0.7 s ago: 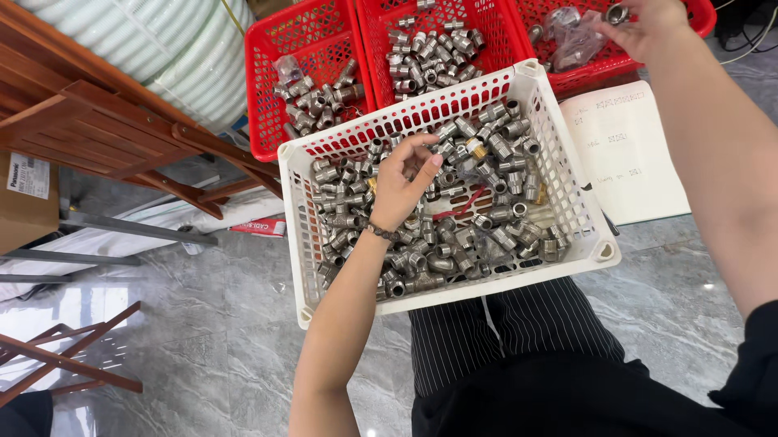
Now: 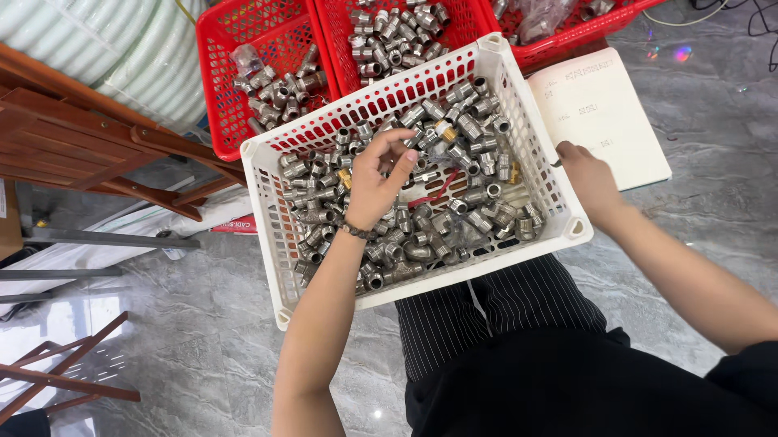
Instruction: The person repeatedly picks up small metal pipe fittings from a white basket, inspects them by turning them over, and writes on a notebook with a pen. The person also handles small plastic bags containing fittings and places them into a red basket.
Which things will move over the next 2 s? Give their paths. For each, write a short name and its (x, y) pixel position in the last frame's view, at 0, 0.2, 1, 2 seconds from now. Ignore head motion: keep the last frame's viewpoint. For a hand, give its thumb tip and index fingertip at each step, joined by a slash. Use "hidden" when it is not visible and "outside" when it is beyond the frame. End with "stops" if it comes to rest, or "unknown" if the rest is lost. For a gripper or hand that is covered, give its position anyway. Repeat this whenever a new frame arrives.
left hand: (409, 152)/(410, 136) (410, 153)/(411, 138) (415, 157)/(419, 147) (416, 159)/(419, 150)
right hand: (545, 184)/(546, 170) (556, 193)/(560, 188) (619, 122)/(628, 123) (618, 125)/(632, 139)

